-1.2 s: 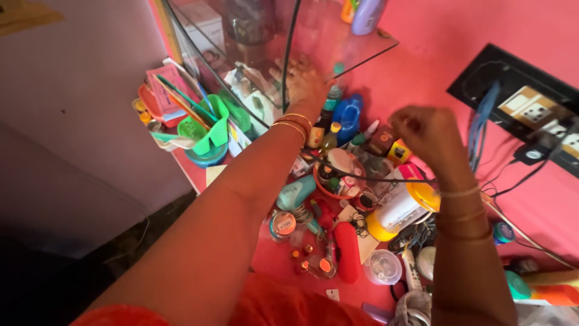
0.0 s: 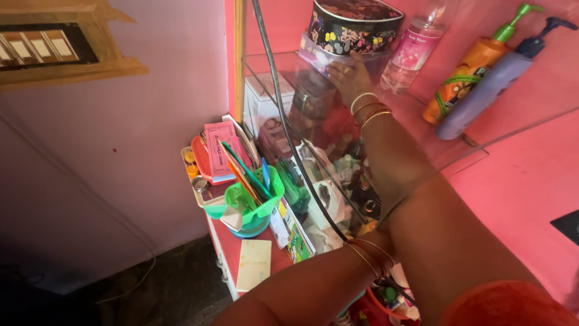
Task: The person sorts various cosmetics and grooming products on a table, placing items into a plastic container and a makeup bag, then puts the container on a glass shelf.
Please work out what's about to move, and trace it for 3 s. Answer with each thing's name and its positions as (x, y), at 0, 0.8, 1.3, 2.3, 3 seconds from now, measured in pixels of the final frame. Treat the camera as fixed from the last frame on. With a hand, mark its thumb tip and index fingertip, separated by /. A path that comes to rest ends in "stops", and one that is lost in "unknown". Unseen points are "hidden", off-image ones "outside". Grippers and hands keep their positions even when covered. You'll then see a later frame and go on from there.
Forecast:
left hand: (434, 218)/(431, 191) (413, 190)/(411, 170) (430, 214)/(439, 188) outside outside
right hand: (340, 85)/(330, 75) (468, 180)/(465, 153) outside outside outside

